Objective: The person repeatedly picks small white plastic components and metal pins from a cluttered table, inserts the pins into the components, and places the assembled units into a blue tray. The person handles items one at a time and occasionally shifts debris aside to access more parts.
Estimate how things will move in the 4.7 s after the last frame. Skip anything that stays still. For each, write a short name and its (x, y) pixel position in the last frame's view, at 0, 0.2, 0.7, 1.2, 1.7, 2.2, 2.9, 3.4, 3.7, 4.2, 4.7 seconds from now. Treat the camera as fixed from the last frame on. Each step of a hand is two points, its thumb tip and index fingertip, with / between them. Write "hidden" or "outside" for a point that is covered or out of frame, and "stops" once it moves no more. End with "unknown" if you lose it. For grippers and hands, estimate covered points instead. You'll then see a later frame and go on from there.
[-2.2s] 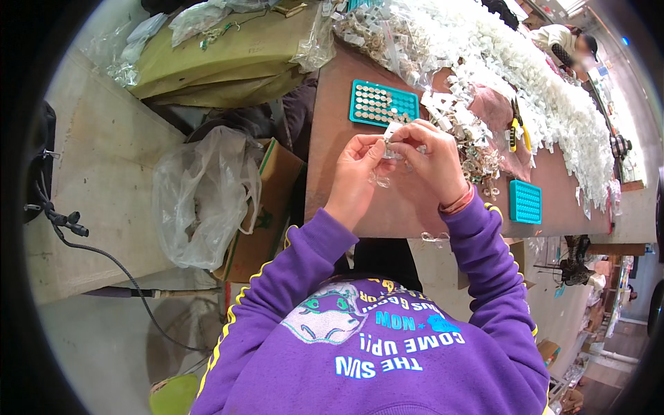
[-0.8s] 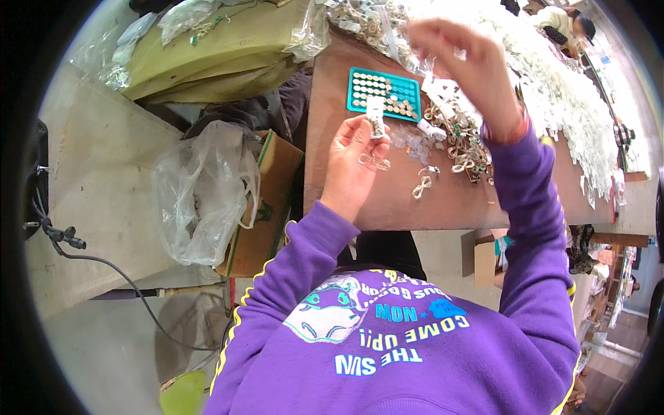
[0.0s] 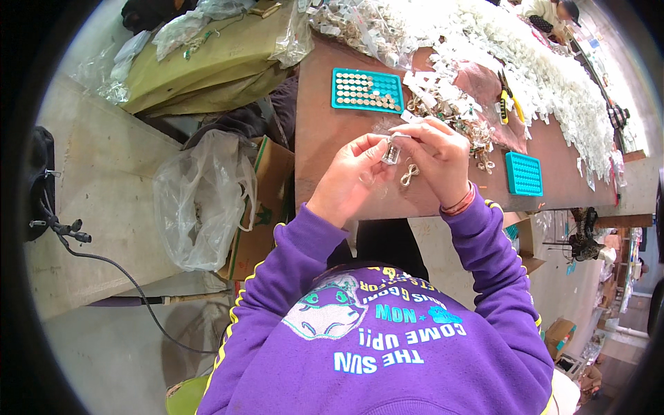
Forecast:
white plastic battery case with LED wire: (393, 150) (391, 152) (388, 157) (374, 148) (369, 146) (374, 149) (366, 144) (362, 143) (361, 143) (366, 146) (369, 147)
left hand: (378, 141)/(386, 139) (375, 141)/(386, 137) (371, 151)/(385, 147) (363, 147)/(364, 138) (361, 149)/(362, 139) (363, 149)/(366, 138) (354, 145)/(358, 135) (349, 143)/(356, 134) (346, 142)/(353, 134) (352, 145)/(361, 136) (356, 146)/(362, 136)
right hand: (401, 144)/(397, 133) (396, 150)/(395, 135) (395, 173)/(391, 150) (437, 150)/(435, 143) (407, 152)/(407, 148) (406, 142)/(408, 138) (397, 141)/(400, 136) (406, 139)/(400, 131) (411, 168)/(404, 155) (401, 152)/(397, 145) (386, 157)/(388, 149)

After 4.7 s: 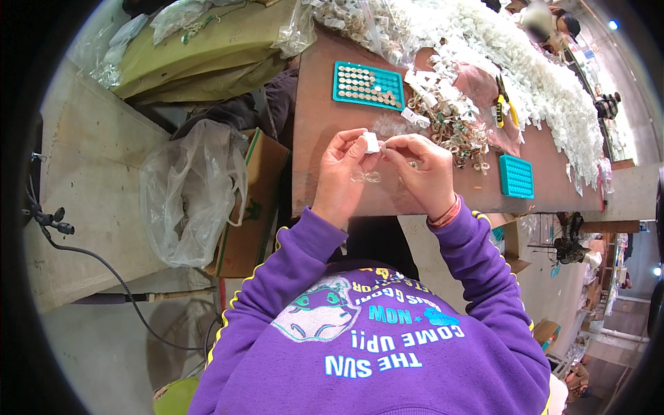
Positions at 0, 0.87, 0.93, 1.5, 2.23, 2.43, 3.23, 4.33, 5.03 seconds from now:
white plastic battery case with LED wire: (370, 142) (372, 143) (374, 144) (382, 153) (376, 153) (376, 151) hidden hidden hidden
white plastic battery case: hidden hidden hidden hidden hidden hidden hidden (343, 132) (347, 147)
coiled LED wire with circuit board: (412, 165) (412, 165) (412, 165) (412, 165) (412, 165) (412, 165) (412, 165) (394, 167) (373, 179)
left hand: (358, 140)/(364, 131) (360, 140)/(367, 132) (360, 139)/(368, 132) (368, 145)/(380, 139) (363, 145)/(375, 141) (362, 144)/(373, 140) (434, 59)/(451, 52) (322, 132)/(331, 117) (368, 152)/(370, 145)
right hand: (388, 153)/(389, 145) (391, 153)/(395, 147) (394, 149)/(398, 144) (395, 151)/(398, 145) (384, 164)/(390, 152) (385, 159)/(392, 148) (460, 184)/(463, 177) (399, 154)/(399, 150) (384, 158)/(384, 151)

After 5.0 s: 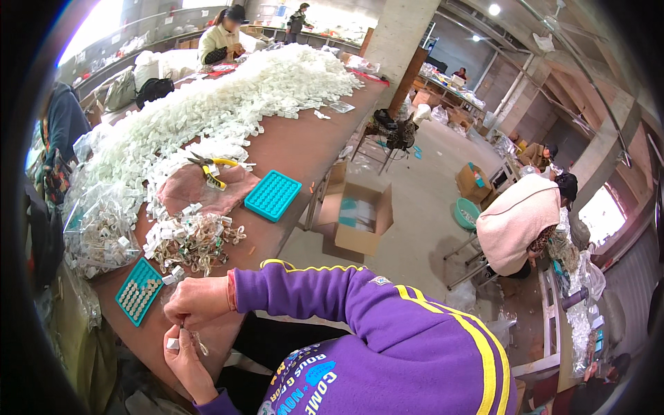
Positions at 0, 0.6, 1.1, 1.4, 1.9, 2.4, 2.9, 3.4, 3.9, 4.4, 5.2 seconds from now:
white plastic battery case: (172, 343) (174, 348) (180, 347) (181, 347) (180, 352) (177, 353) (187, 343) (178, 331) (180, 328) (193, 328) (173, 334)
coiled LED wire with circuit board: (199, 343) (197, 342) (191, 342) (191, 343) (191, 332) (184, 330) (184, 320) (190, 328) (191, 335) (208, 346) (187, 342)
left hand: (181, 331)/(179, 324) (184, 334)/(183, 322) (184, 334)/(187, 320) (184, 335)/(187, 321) (186, 331)/(177, 325) (174, 336)/(172, 325) (190, 325)/(182, 320) (189, 332)/(182, 319) (192, 336)/(182, 333) (205, 342)/(194, 339) (179, 340)/(176, 340)
right hand: (187, 326)/(182, 323) (187, 332)/(181, 330) (188, 320)/(180, 320) (192, 321)/(183, 321) (194, 326)/(188, 312) (202, 320)/(202, 313) (195, 321)/(188, 315) (189, 321)/(189, 323) (193, 329)/(194, 330) (200, 334)/(204, 330) (198, 340)/(199, 339)

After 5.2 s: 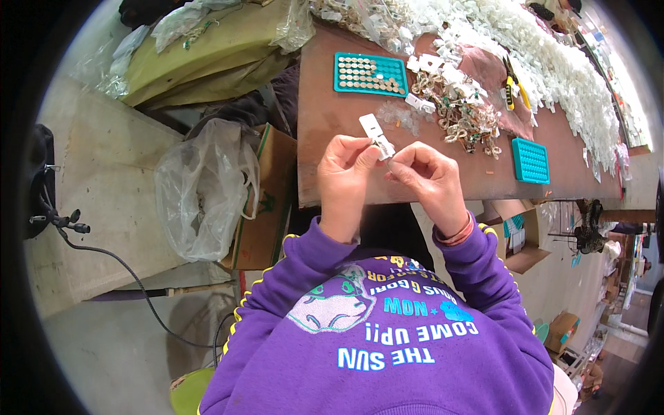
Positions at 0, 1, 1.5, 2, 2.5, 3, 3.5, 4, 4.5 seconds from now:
white plastic battery case: (377, 136) (364, 109) (369, 105) (379, 110) (384, 115) (378, 111) (379, 110) (382, 112) (384, 116)
coiled LED wire with circuit board: (387, 158) (375, 159) (374, 158) (378, 161) (376, 163) (378, 161) (377, 163) stops
button cell battery: hidden hidden (391, 75) (376, 118) hidden hidden hidden hidden hidden
button cell battery: hidden hidden hidden hidden hidden (395, 89) (394, 87) (389, 113) hidden
left hand: (376, 146)/(371, 142) (355, 115)/(360, 110) (359, 114)/(363, 109) (369, 121)/(370, 115) (373, 120)/(376, 117) (367, 118)/(372, 114) (366, 117)/(371, 113) (371, 120)/(373, 115) (374, 122)/(376, 118)
right hand: (392, 167)/(392, 167) (408, 81)/(407, 79) (395, 75)/(391, 69) (387, 126)/(386, 120) (392, 119)/(386, 113) (405, 83)/(402, 70) (402, 83)/(401, 81) (395, 115)/(394, 106) (393, 127)/(389, 114)

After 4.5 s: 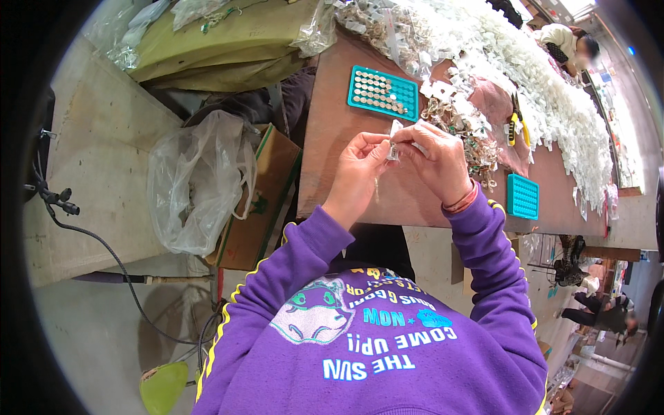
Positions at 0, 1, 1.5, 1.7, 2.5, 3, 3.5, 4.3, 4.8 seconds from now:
white plastic battery case: (394, 139) (389, 153) (395, 163) (399, 169) (381, 150) (382, 153) (386, 160) stops
coiled LED wire with circuit board: (377, 187) (373, 192) (394, 201) (394, 206) (376, 179) (374, 182) hidden hidden hidden
left hand: (383, 143)/(385, 139) (376, 142)/(390, 138) (386, 165)/(394, 156) (387, 166)/(398, 160) (369, 149)/(375, 138) (373, 153)/(378, 140) (374, 154)/(383, 145) (376, 154)/(386, 149) (384, 163)/(390, 160)
right hand: (401, 151)/(400, 138) (392, 167)/(391, 143) (398, 173)/(397, 156) (400, 176)/(401, 161) (399, 163)/(400, 159) (410, 158)/(409, 154) (401, 152)/(400, 150) (396, 164)/(401, 159) (402, 163)/(406, 155)

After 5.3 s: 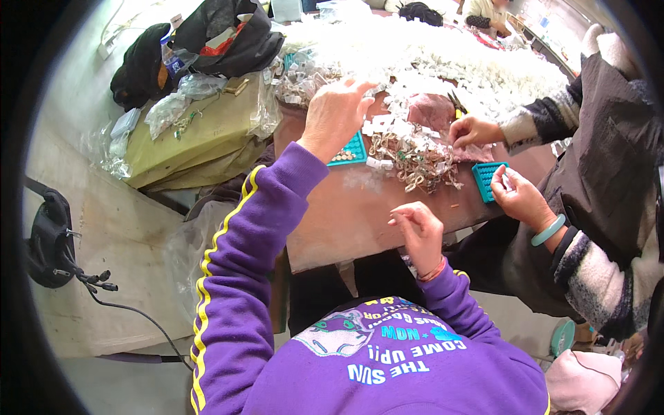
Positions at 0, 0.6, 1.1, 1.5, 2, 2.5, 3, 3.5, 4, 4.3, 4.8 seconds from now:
white plastic battery case: hidden hidden (346, 206) (332, 210) (335, 217) (341, 223) (345, 224) (339, 218) (333, 212) (329, 208) (315, 210)
tangled bunch of LED wires: hidden hidden hidden hidden hidden (408, 178) (408, 180) (387, 189) (380, 190) (372, 198) (386, 193)
left hand: (366, 101)/(370, 88) (390, 116)/(391, 114) (342, 208)/(337, 206) (330, 212)/(327, 212) (321, 199)/(329, 191) (337, 204)/(341, 194) (345, 205)/(349, 196) (346, 206)/(349, 198) (355, 201)/(363, 201) (341, 194)/(356, 190) (331, 197)/(339, 196)
right hand: (396, 216)/(395, 213) (407, 227)/(406, 223) (371, 199)/(367, 187) (360, 176)/(351, 159) (391, 155)/(395, 152) (399, 146)/(399, 140) (412, 158)/(406, 150) (395, 193)/(392, 178) (396, 186)/(391, 169) (383, 196)/(380, 179) (384, 193)/(384, 182)

